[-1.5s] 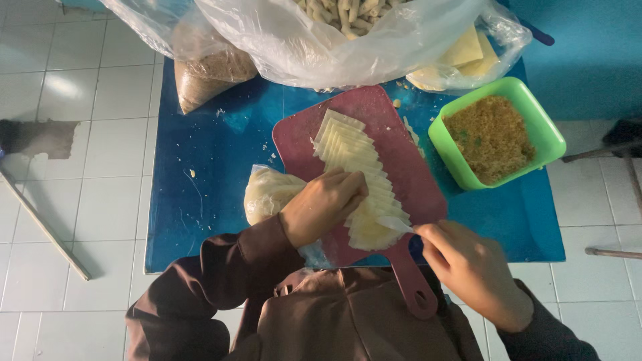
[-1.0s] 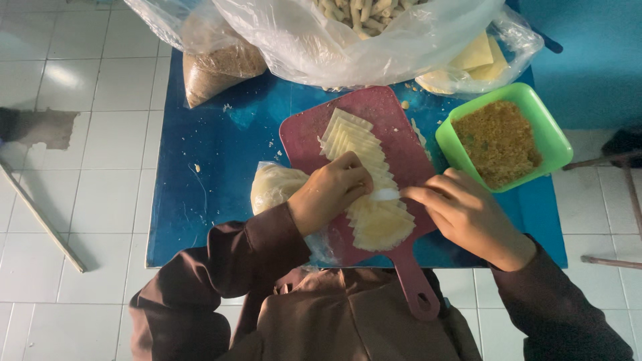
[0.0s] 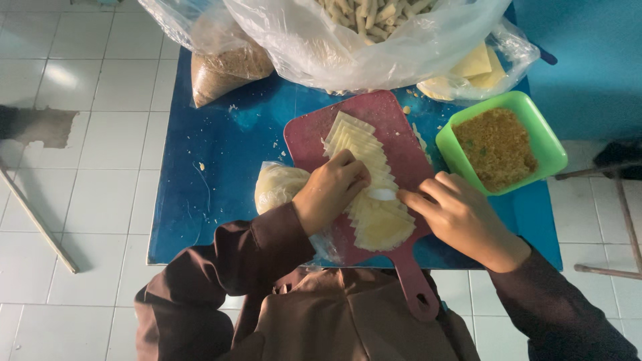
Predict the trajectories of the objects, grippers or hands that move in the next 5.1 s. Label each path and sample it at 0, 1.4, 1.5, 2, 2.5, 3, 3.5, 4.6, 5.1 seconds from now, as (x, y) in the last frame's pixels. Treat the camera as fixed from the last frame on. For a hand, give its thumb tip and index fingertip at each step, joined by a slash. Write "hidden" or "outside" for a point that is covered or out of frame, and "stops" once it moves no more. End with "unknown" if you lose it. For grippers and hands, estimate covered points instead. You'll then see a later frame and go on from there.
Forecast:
white plastic spoon: (393, 196) (410, 182) (411, 185) (407, 192) (406, 196) (407, 201) (407, 204) (402, 207) (398, 179)
plastic bag of pale paste: (282, 190) (248, 175) stops
left hand: (365, 184)/(365, 179) (329, 201)/(342, 182) (343, 225)/(363, 208) (357, 239)/(381, 218) (362, 238)/(380, 218) (356, 241)/(378, 219) (366, 245)/(382, 220) (368, 255)/(377, 223) (365, 249)/(377, 224)
right hand: (428, 204)/(403, 194) (436, 189)/(431, 185) (437, 190)/(432, 187) (428, 199)/(426, 190) (433, 204)/(421, 192) (433, 210)/(420, 197) (425, 210)/(419, 204) (417, 215)/(415, 207) (420, 190)/(413, 182)

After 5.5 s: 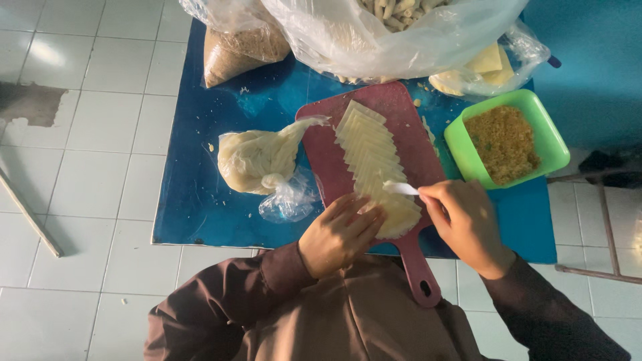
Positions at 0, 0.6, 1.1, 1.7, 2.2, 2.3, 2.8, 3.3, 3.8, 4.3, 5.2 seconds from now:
white plastic spoon: (410, 191) (396, 186) (389, 159) (402, 175) (393, 176) (391, 169) (383, 149) (382, 140) (399, 120) (395, 152) (384, 134)
left hand: (366, 242)/(382, 215) (367, 240)/(384, 212) (368, 240)/(382, 211) (367, 238)/(382, 211) (367, 237)/(383, 211) (372, 237)/(384, 211) (364, 227)/(381, 212) (361, 214)/(377, 194) (367, 214)/(355, 163) (368, 215)/(361, 175) (368, 217)/(360, 169)
right hand: (424, 198)/(424, 191) (419, 193)/(409, 184) (411, 167)/(404, 161) (412, 174)/(419, 173) (404, 175)/(408, 172) (404, 168)/(407, 166) (393, 149)/(395, 147) (389, 145)/(393, 138) (407, 118)/(411, 114) (405, 150)/(408, 146) (393, 135)/(395, 132)

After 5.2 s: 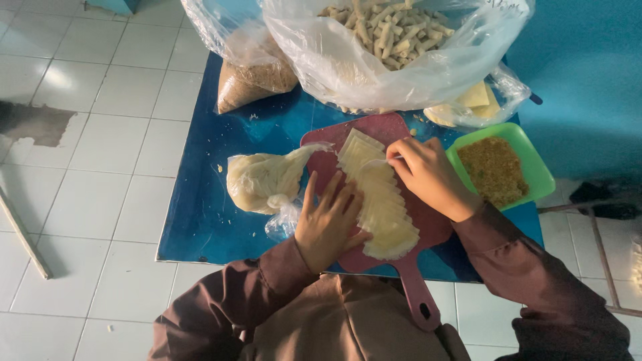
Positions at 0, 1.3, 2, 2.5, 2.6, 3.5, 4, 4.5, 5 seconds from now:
white plastic spoon: (382, 160) (388, 140) (372, 139) (372, 134) (371, 142) (373, 139) (370, 125) (379, 134) (407, 141)
left hand: (367, 240)/(360, 193) (363, 225)/(362, 193) stops
right hand: (391, 161)/(393, 158) (398, 142)/(399, 141) (381, 137)/(381, 137) (381, 137)/(386, 132) (380, 142)/(384, 136) (381, 135)/(384, 133) (377, 122)/(379, 120) (389, 134)/(390, 130) (421, 161)/(419, 155)

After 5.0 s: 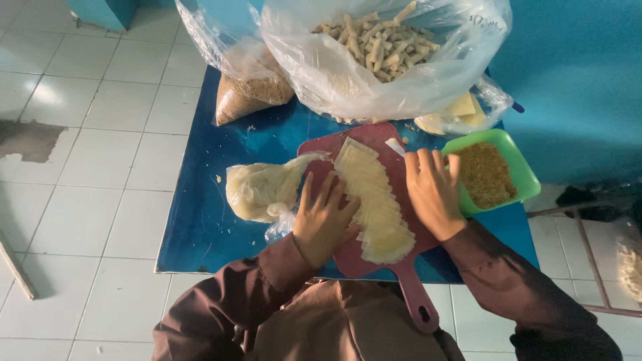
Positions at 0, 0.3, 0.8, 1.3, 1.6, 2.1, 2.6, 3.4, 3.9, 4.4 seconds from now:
white plastic spoon: (399, 149) (396, 164) stops
left hand: (358, 229)/(356, 198) (357, 226)/(359, 195) (354, 238)/(367, 224) (354, 240)/(365, 227) (354, 240)/(365, 226) (354, 237)/(363, 225) (366, 271)/(370, 253) (364, 259)/(374, 248) (369, 262)/(377, 249) (380, 260)/(387, 246)
right hand: (414, 168)/(412, 162) (403, 182)/(402, 172) (509, 169)/(519, 159) (483, 136)/(469, 130) (459, 137)/(453, 130) (458, 155)/(462, 156) (427, 212)/(424, 204) (391, 261)/(381, 252) (390, 259)/(380, 250) (395, 252)/(400, 242)

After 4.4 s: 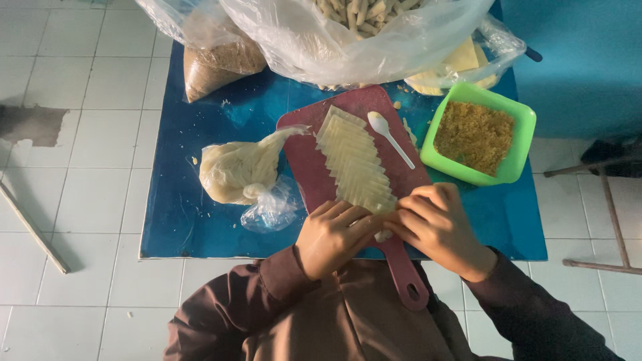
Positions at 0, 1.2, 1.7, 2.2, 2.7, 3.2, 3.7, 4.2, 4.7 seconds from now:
thin pale pastry wrapper: (382, 223) (378, 216) (376, 216) (376, 218) (375, 215) (375, 216) (373, 214) stops
left hand: (373, 235)/(380, 221) (364, 247)/(379, 229) (373, 238)/(370, 230) (371, 233)/(362, 226) (371, 269)/(373, 225) (369, 228)/(367, 217) (366, 226)/(367, 213) (361, 237)/(367, 213) (358, 224)/(360, 195)
right hand: (390, 226)/(394, 215) (398, 234)/(388, 223) (395, 242)/(390, 224) (387, 228)/(383, 214) (397, 232)/(391, 223) (392, 232)/(387, 222) (391, 222)/(386, 211) (392, 225)/(381, 211) (386, 217)/(377, 207)

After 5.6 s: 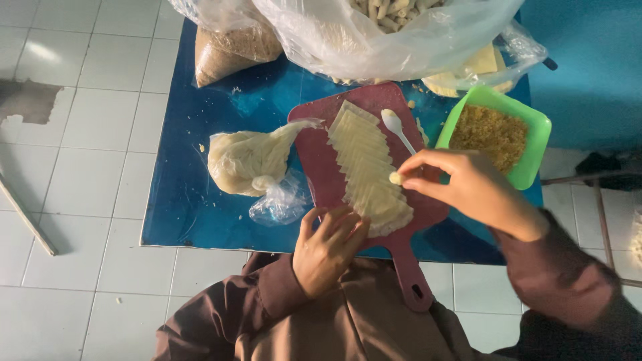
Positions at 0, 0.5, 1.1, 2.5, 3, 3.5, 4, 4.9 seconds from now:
left hand: (352, 246)/(366, 216) (359, 236)/(358, 221) (363, 231)/(358, 221) (369, 237)/(378, 220) (369, 230)/(377, 214) (374, 237)/(386, 214) (366, 244)/(378, 229) (376, 222)/(365, 212)
right hand: (405, 185)/(402, 172) (469, 119)/(472, 110) (465, 129)/(468, 125) (390, 225)/(387, 213) (406, 218)/(412, 207) (400, 223)/(399, 207) (402, 233)/(387, 221) (388, 220)/(385, 205)

